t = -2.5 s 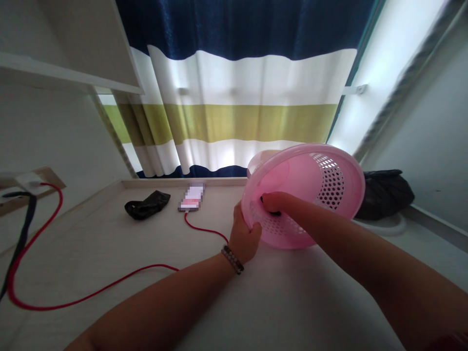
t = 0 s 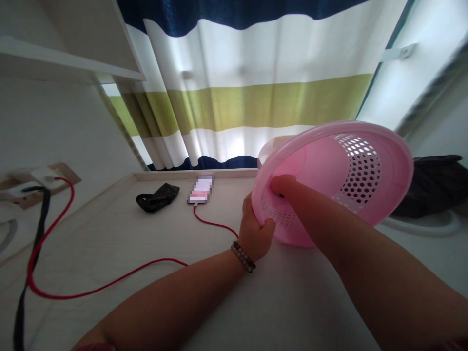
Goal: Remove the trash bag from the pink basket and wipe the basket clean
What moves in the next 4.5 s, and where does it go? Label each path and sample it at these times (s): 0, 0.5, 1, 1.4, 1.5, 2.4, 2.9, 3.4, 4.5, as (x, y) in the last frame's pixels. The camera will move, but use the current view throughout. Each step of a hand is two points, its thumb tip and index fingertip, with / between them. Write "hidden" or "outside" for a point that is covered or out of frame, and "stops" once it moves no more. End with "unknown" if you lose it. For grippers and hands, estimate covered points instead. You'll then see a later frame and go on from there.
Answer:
small black wiping cloth: (283, 199) (283, 198) (283, 198) (282, 197) (281, 195) (282, 203) (278, 200) (275, 185) (285, 186)

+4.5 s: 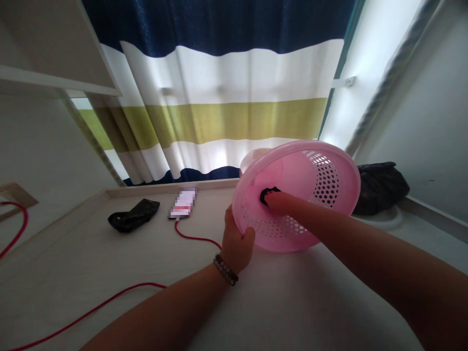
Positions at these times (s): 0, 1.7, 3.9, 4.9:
small black wiping cloth: (266, 195) hidden (261, 206) hidden

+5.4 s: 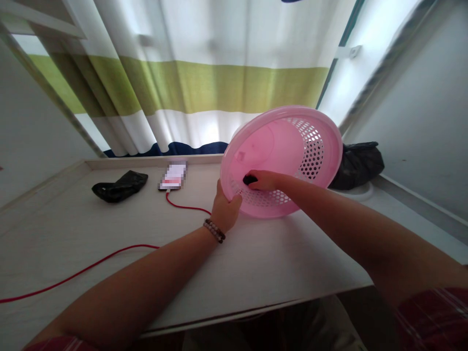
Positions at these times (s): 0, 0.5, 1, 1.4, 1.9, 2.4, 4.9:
small black wiping cloth: (250, 179) (253, 182) (251, 183) (252, 183) (253, 178) (256, 178) (260, 182)
right hand: (251, 187)/(247, 180) (252, 190)/(245, 185) (251, 191)/(246, 191) (250, 189)/(247, 188) (255, 167)/(255, 173) (260, 161)/(261, 177) (264, 185)/(261, 183)

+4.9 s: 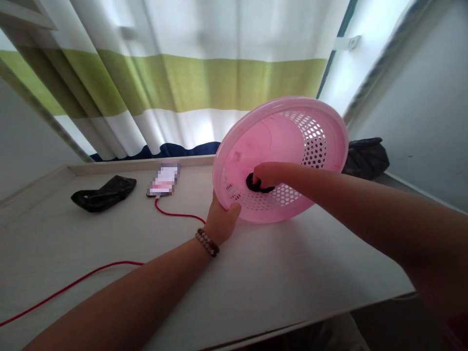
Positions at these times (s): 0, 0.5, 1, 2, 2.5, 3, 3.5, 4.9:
small black wiping cloth: (257, 184) (251, 172) (250, 169) (260, 185) (254, 178) (253, 181) (252, 184) (248, 178)
right hand: (262, 188)/(259, 185) (253, 174)/(250, 172) (250, 179)/(244, 171) (260, 191)/(258, 185) (258, 185)/(251, 180) unknown

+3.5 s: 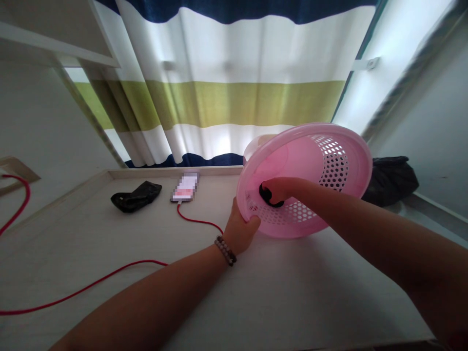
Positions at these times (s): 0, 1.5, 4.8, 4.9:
small black wiping cloth: (268, 196) (264, 190) (264, 181) (264, 182)
right hand: (273, 203)/(268, 198) (272, 197)/(265, 192) (267, 192)/(262, 183) (268, 193)/(262, 185)

